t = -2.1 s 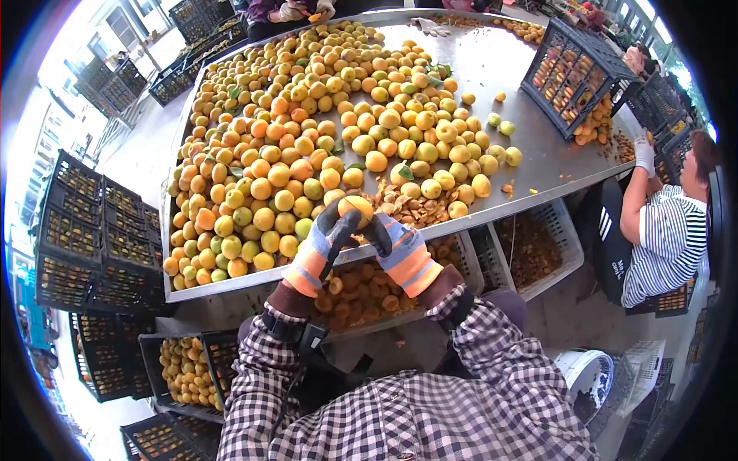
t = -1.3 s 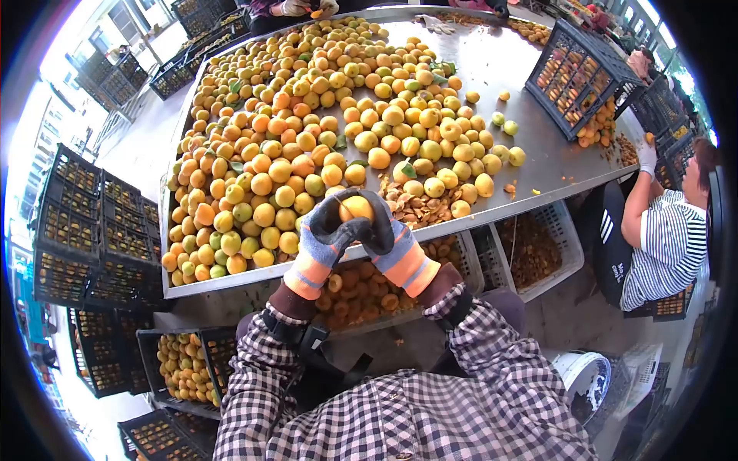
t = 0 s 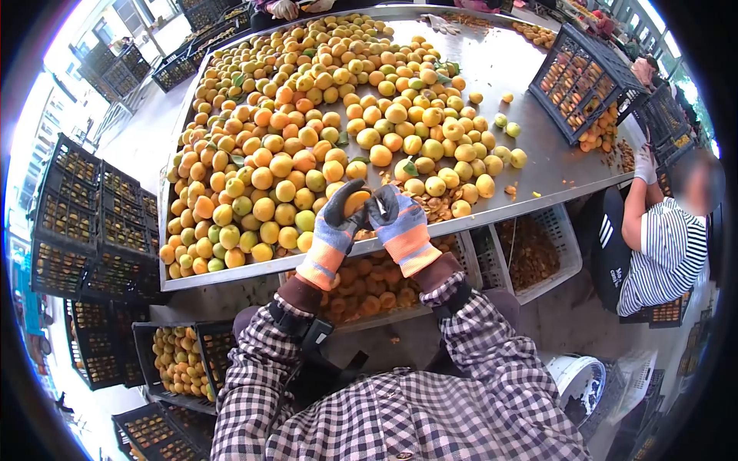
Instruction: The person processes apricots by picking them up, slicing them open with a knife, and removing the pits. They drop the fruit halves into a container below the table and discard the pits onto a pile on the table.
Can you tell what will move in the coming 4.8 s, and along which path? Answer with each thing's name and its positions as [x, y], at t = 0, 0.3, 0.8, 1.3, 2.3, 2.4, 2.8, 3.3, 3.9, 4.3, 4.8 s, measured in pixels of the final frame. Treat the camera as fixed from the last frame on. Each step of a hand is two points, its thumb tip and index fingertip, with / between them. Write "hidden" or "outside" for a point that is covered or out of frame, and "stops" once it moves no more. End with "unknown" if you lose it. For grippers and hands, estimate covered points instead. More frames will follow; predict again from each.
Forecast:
small curved knife: [378, 207] [388, 183] [446, 155] [431, 157] [428, 181] [433, 176] [465, 161] [473, 164] [458, 168] [380, 199] [370, 209]
orange-yellow apricot: [356, 203] [350, 202] [368, 217] [367, 221] [375, 224] [374, 222] hidden hidden hidden hidden hidden
left hand: [364, 212]/[358, 184] [356, 205]/[351, 179] [383, 228]/[381, 198] [385, 231]/[378, 205] [391, 236]/[388, 208] [393, 231]/[388, 206] [372, 211]/[364, 205] [359, 207]/[355, 196] [345, 188]/[328, 155] [337, 197]/[349, 170] [349, 215]/[347, 175]
right hand: [366, 207]/[375, 201] [376, 187]/[378, 167] [416, 148]/[410, 139] [408, 156]/[401, 142] [414, 164]/[404, 175] [416, 163]/[405, 176] [452, 148]/[444, 140] [453, 160]/[451, 151] [439, 167]/[435, 162] [375, 221]/[374, 202] [372, 235]/[373, 219]

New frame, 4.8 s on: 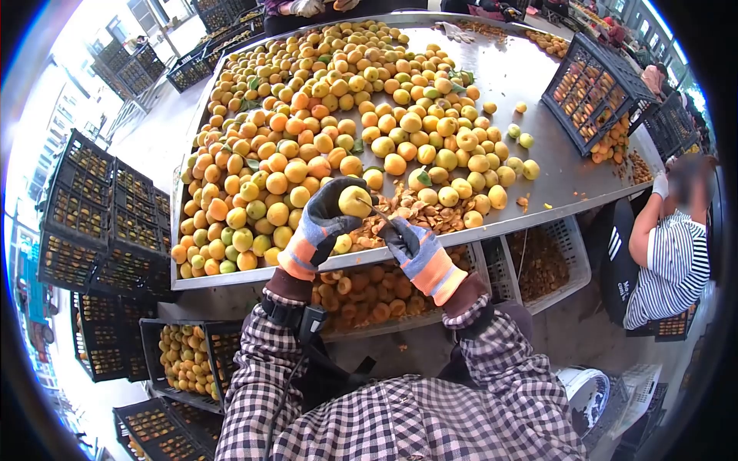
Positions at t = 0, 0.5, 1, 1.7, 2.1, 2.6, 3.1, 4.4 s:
small curved knife: [384, 218] [378, 227] [375, 229] [376, 231] [381, 230] [380, 230] [376, 228] [365, 214]
yellow apricot: [355, 202] [359, 208] [361, 213] [360, 216] [367, 212] [375, 212] [366, 212] [371, 216]
left hand: [363, 224]/[362, 184] [365, 225]/[366, 185] [354, 212]/[370, 193] [375, 238]/[372, 199] [362, 210]/[377, 207] [360, 199]/[389, 218] [354, 202]/[372, 211] [377, 228]/[371, 201]
right hand: [385, 244]/[386, 228] [375, 249]/[376, 231] [373, 250]/[370, 226] [370, 253]/[367, 233] [372, 251]/[370, 231] [370, 244]/[370, 227] [359, 246]/[369, 222] [374, 239]/[375, 200]

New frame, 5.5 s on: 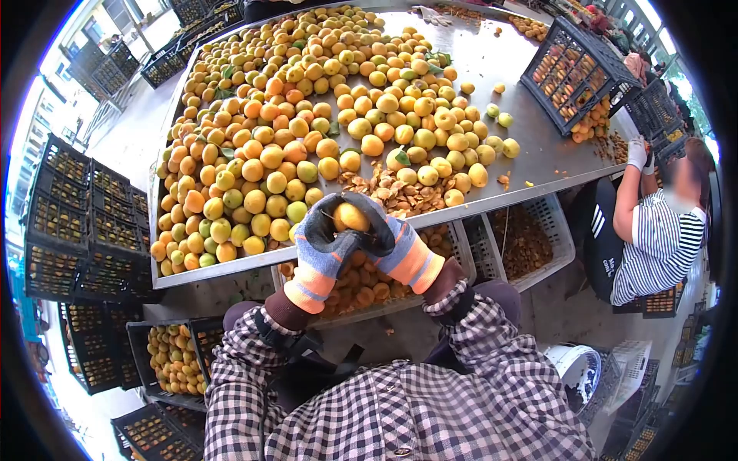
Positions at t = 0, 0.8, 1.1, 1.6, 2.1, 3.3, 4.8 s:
small curved knife: [338, 221] [337, 227] [379, 220] [369, 215] [353, 203] hidden [356, 188]
yellow apricot: [352, 218] [351, 221] [341, 209] [352, 208] [340, 198] [321, 176] [335, 181]
left hand: [361, 230]/[342, 199] [357, 235]/[344, 200] [337, 213]/[346, 201] [348, 213]/[357, 202] [336, 206]/[337, 188] [320, 197]/[312, 176] [335, 189]/[345, 189]
right hand: [357, 240]/[352, 200] [360, 246]/[356, 201] [361, 226]/[365, 182] [357, 224]/[354, 190] [339, 208]/[341, 187] [325, 171]/[329, 168] [343, 191]/[339, 172]

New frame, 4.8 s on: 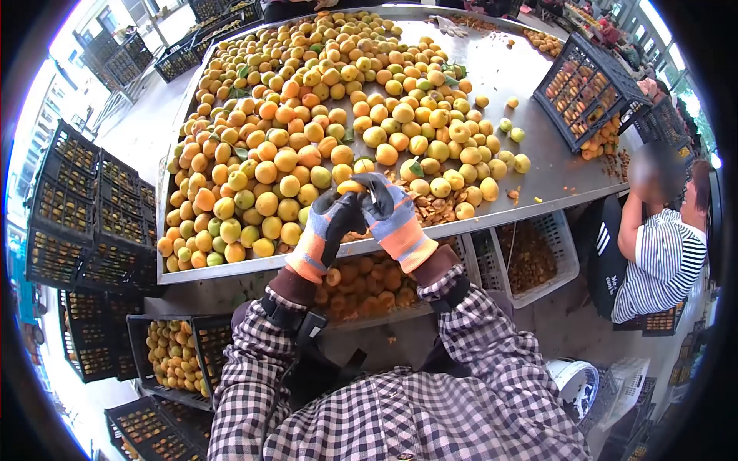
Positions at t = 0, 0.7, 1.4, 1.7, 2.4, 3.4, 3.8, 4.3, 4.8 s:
small curved knife: [372, 197] [381, 193] [389, 190] [378, 197] [422, 173] [441, 211] [454, 189] [395, 211] [375, 202]
yellow apricot: [352, 189] [371, 182] [368, 181] [361, 186] [392, 183] hidden hidden hidden hidden
orange apricot: [386, 154] [386, 154] [386, 154] [386, 154] [386, 154] [391, 152] [399, 164] [372, 203] [345, 197]
left hand: [352, 197]/[361, 197] [376, 230]/[380, 217] [362, 190]/[360, 189] [357, 195]/[355, 194] [346, 198]/[348, 196] [395, 163]/[384, 136] [399, 180]/[398, 128] [378, 218]/[371, 184] [359, 214]/[349, 176]
right hand: [359, 199]/[356, 181] [380, 177]/[376, 166] [372, 184]/[377, 170] [364, 194]/[371, 184] [403, 182]/[406, 178] [427, 215]/[426, 205] [429, 192]/[432, 176] [376, 220]/[382, 185] [389, 221]/[388, 201]

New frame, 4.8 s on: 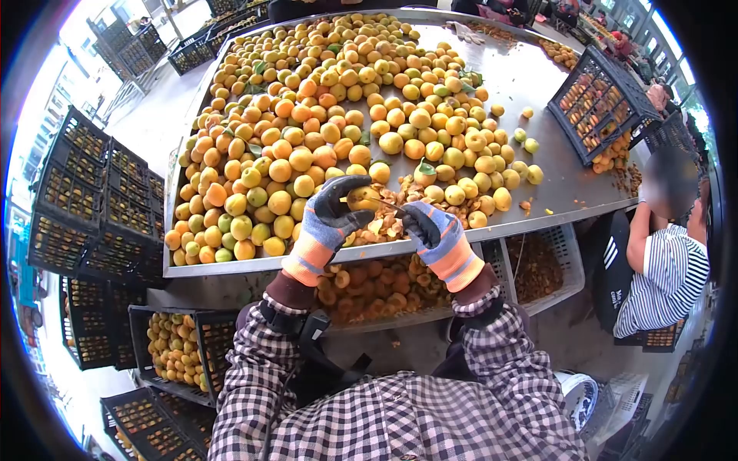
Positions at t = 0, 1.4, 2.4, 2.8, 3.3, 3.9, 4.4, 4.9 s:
small curved knife: [392, 207] [386, 219] [389, 217] [386, 215] [388, 212] [381, 199] [380, 211] [424, 195]
orange apricot: [363, 201] [372, 210] [381, 208] [384, 200] [386, 203] [395, 209] [387, 211] [375, 223]
left hand: [376, 219]/[368, 180] [383, 231]/[378, 186] [383, 214]/[386, 199] [365, 193]/[400, 207] [373, 198]/[388, 208] [396, 224]/[390, 186] [384, 216]/[382, 206] [372, 216]/[381, 196]
right hand: [406, 227]/[406, 207] [391, 237]/[392, 222] [386, 231]/[391, 221] [380, 239]/[383, 227] [388, 231]/[392, 219] [402, 227]/[402, 202] [391, 227]/[388, 195] [405, 208]/[405, 185]

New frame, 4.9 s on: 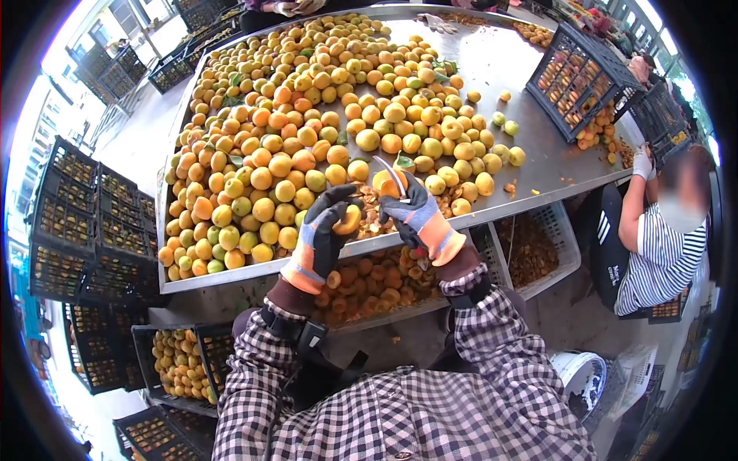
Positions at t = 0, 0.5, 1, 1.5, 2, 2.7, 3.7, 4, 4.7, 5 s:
small curved knife: [399, 187] [403, 199] [387, 209] [371, 216] [427, 163] [438, 169] [434, 152] [408, 168] [438, 163] [443, 168]
orange apricot: [347, 219] [353, 210] [359, 208] [355, 211] [361, 215] [373, 223] [369, 225] [368, 227] [378, 227] [380, 219]
left hand: [347, 213]/[355, 193] [365, 222]/[343, 169] [369, 222]/[365, 195] [360, 222]/[358, 193] [367, 217]/[368, 201] [386, 234]/[383, 217] [382, 236]/[376, 213] [386, 233]/[376, 211] [389, 239]/[387, 216] [386, 227]/[384, 209]
right hand: [381, 201]/[380, 179] [392, 226]/[388, 200] [371, 218]/[372, 195] [365, 218]/[362, 205] [396, 171]/[400, 171] [411, 169]/[405, 157] [411, 155]/[406, 144] [379, 175]/[383, 157] [423, 158]/[413, 154] [427, 162]/[417, 163]

